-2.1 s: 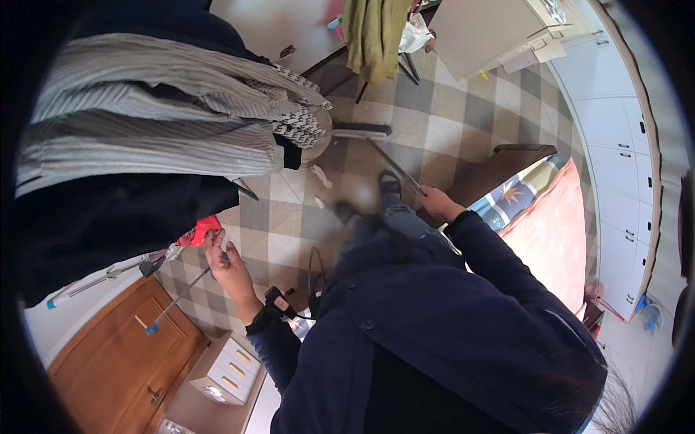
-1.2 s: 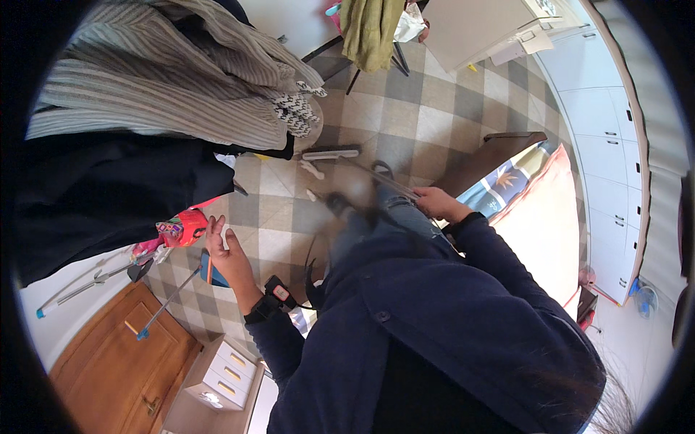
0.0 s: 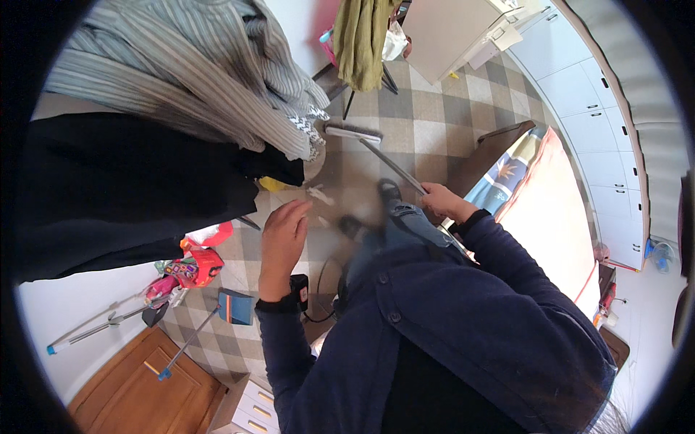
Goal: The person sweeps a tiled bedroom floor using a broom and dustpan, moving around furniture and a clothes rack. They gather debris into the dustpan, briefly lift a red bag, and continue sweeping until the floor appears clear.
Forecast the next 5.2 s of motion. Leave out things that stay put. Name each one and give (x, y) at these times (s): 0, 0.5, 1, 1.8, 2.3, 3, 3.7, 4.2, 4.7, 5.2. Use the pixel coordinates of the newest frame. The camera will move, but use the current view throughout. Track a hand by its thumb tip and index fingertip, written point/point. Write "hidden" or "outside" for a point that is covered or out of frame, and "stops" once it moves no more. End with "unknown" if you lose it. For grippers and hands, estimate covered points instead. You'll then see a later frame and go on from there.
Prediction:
broom with metal handle: (387, 161) (401, 125) (377, 78) (358, 63) (359, 70) (386, 89) (387, 156) (393, 166) (368, 154) (359, 143)
grey striped garment: (190, 71) (190, 71) (188, 77) (176, 83) (180, 80) (159, 89) (166, 93) (177, 99) (210, 119) (208, 128)
left hand: (305, 218)/(309, 203) (352, 140)/(355, 123) (297, 105)/(282, 86) (295, 108)/(277, 92) (292, 109)/(276, 94) (284, 115)/(270, 98) (272, 125)/(266, 106) (259, 128)/(255, 109) (262, 128)/(260, 108) (267, 131)/(262, 112)
right hand: (420, 199)/(421, 200) (468, 157)/(456, 146) (417, 102)/(408, 95) (381, 64)/(383, 64) (382, 70)/(377, 73) (450, 111)/(435, 106) (420, 202)/(416, 194) (429, 225)/(427, 210) (404, 206)/(403, 191) (378, 206)/(380, 193)

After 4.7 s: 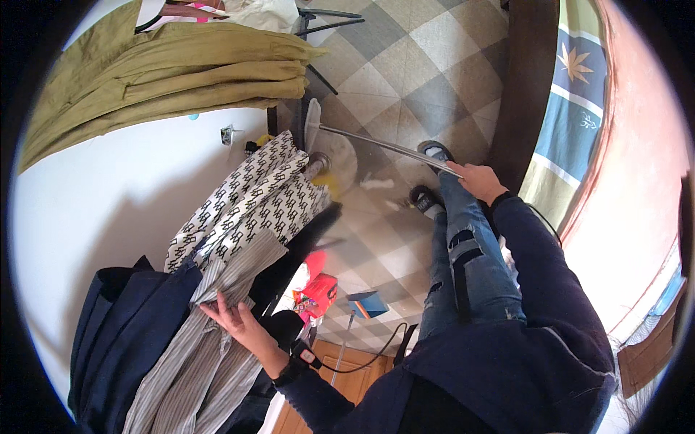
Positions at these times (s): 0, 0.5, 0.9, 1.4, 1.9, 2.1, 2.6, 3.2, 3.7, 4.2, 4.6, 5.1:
broom with metal handle: (380, 143) (368, 115) (356, 123) (351, 142) (369, 173) (392, 194) (354, 177) (343, 171) (365, 196) (391, 239) (400, 215) (407, 244)
grey striped garment: (206, 353) (213, 327) (221, 321) (214, 336) (186, 401) (181, 408) (168, 418) stops
left hand: (238, 305)/(219, 291) (243, 309)/(223, 297) (249, 309)/(227, 301) (251, 309)/(235, 297) (269, 328)/(248, 316) (276, 345)/(258, 334) (295, 377)/(278, 369) (366, 374)/(361, 370) (392, 346)/(390, 340) (383, 345)/(382, 340) (370, 334)/(367, 328) (375, 339)/(372, 333)
right hand: (463, 181)/(451, 163) (437, 174)/(431, 158) (401, 182)/(400, 164) (419, 202)/(411, 181) (438, 207)/(433, 194) (470, 229)/(459, 211) (402, 220)/(394, 214) (399, 214)/(397, 211) (435, 214)/(432, 211) (460, 258)/(445, 245) (472, 247)/(470, 246) (465, 273)/(461, 265)

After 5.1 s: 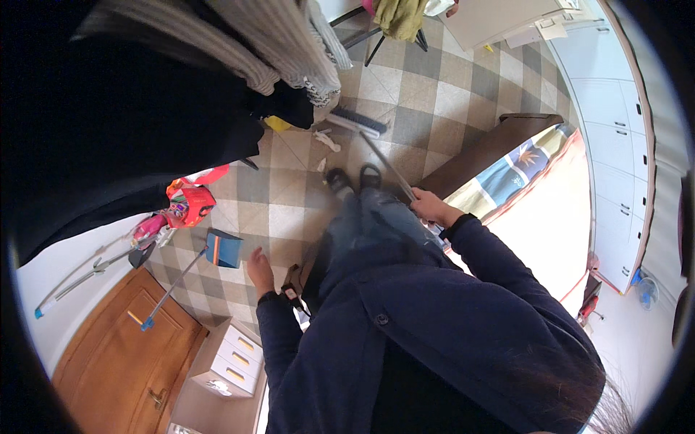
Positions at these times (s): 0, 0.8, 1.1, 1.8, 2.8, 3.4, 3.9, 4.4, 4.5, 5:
broom with metal handle: (383, 159) (353, 191) (307, 236) (315, 253) (233, 194) (235, 194) (273, 230) (264, 242) (262, 253) (291, 269)
crumpled white tissue: (327, 140) (327, 140) (310, 175) (293, 183) stops
left hand: (260, 254)/(259, 248) (202, 246)/(201, 237) (192, 271)/(192, 266) (193, 284)/(194, 277) (174, 301)/(174, 294) (179, 298)/(179, 293) (191, 306)/(191, 300) (190, 309)/(190, 303) (189, 308)/(189, 301) (186, 318)/(186, 312)
right hand: (415, 204)/(410, 200) (361, 238)/(361, 237) (333, 277)/(334, 271) (331, 295)/(329, 291) (236, 233)/(239, 224) (257, 227)/(261, 220) (310, 261)/(308, 247) (286, 282)/(288, 273) (284, 292)/(286, 282) (296, 295)/(298, 288)

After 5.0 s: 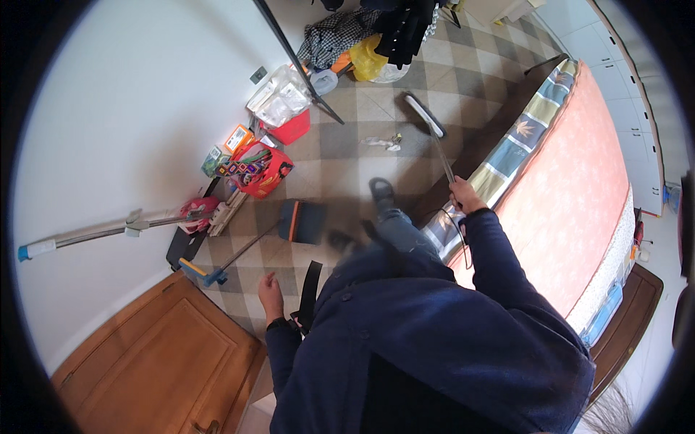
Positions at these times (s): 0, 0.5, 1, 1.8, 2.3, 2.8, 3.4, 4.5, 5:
broom with metal handle: (442, 155) (374, 196) (348, 183) (335, 176) (262, 216) (221, 207) (241, 194) (246, 190) (238, 185)
red tote bag: (260, 169) (260, 169) (260, 169) (260, 169) (260, 169) (260, 169) (260, 169) (261, 171) (266, 183)
crumpled white tissue: (379, 142) (329, 165) (298, 183) (298, 183) hidden hidden hidden hidden hidden
small crumpled paper scrap: (395, 141) (346, 168) (318, 183) (318, 183) hidden hidden hidden hidden hidden
left hand: (273, 280)/(273, 273) (266, 304)/(264, 297) (270, 311)/(269, 305) (259, 302)/(251, 296) (288, 234)/(272, 214) (224, 228)/(226, 232) (208, 228)/(222, 236) (206, 225)/(218, 228) (213, 219)/(226, 228)
right hand: (449, 187)/(448, 182) (410, 227)/(409, 226) (381, 214)/(380, 214) (382, 197)/(375, 196) (259, 231)/(267, 238) (234, 181)/(239, 186) (243, 161)/(240, 157) (250, 153)/(249, 148) (260, 182)/(262, 182)

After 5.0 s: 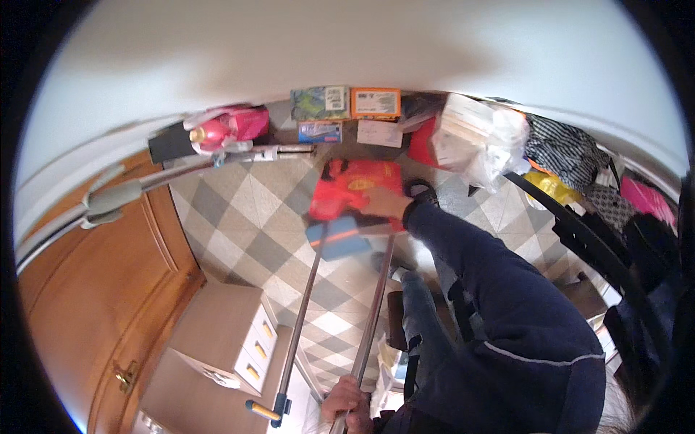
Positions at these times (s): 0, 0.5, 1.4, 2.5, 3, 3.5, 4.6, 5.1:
broom with metal handle: (376, 304) (404, 378) outside (379, 421) (394, 428) outside (502, 375) (492, 336)
red tote bag: (356, 192) (413, 216) (547, 359) hidden hidden hidden hidden hidden
left hand: (355, 419)/(350, 406) (354, 421)/(349, 414) outside outside/(339, 424) outside outside (391, 426)/(387, 432) (280, 399)/(255, 395)
right hand: (362, 212)/(359, 202) (425, 298)/(420, 262) unknown

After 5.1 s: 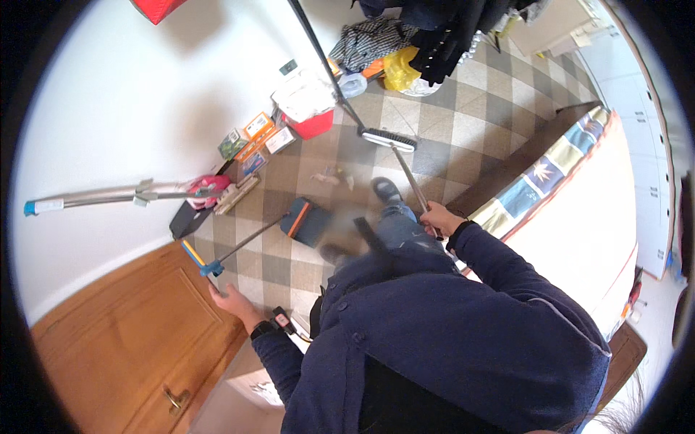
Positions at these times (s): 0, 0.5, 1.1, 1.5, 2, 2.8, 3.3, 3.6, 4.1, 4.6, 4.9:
broom with metal handle: (407, 171) (373, 202) (339, 194) (300, 211) (290, 232) (321, 235) (315, 248) (294, 267) (276, 264) (276, 285) (255, 262)
blue long-handled dustpan: (302, 220) (299, 226) (283, 241) (281, 259) (287, 266) (284, 261) (281, 263) (280, 264) (279, 268) (280, 278) (279, 277)
crumpled white tissue: (325, 178) (325, 178) (325, 178) (325, 178) (325, 178) (309, 204) (304, 213) (292, 237) (273, 278) stops
small crumpled paper scrap: (346, 179) (346, 179) (346, 179) (346, 179) (346, 179) (324, 206) (318, 215) (306, 235) (288, 270) stops
left hand: (227, 283)/(210, 281) (216, 249)/(216, 245) (207, 323)/(213, 319) (227, 349)/(234, 344) (254, 357)/(251, 359) (248, 346)/(248, 348) (235, 329)/(235, 327) (235, 327)/(235, 325) (239, 347)/(240, 346) (245, 346)/(245, 345) (253, 359)/(254, 357)
right hand: (421, 217)/(422, 212) (383, 245)/(384, 247) (360, 228)/(358, 230) (340, 235)/(341, 233) (332, 245)/(330, 245) (363, 258)/(359, 245) (349, 268)/(346, 268) (325, 278)/(324, 275) (314, 274)/(314, 269) (300, 278)/(303, 272) (280, 258)/(281, 248)

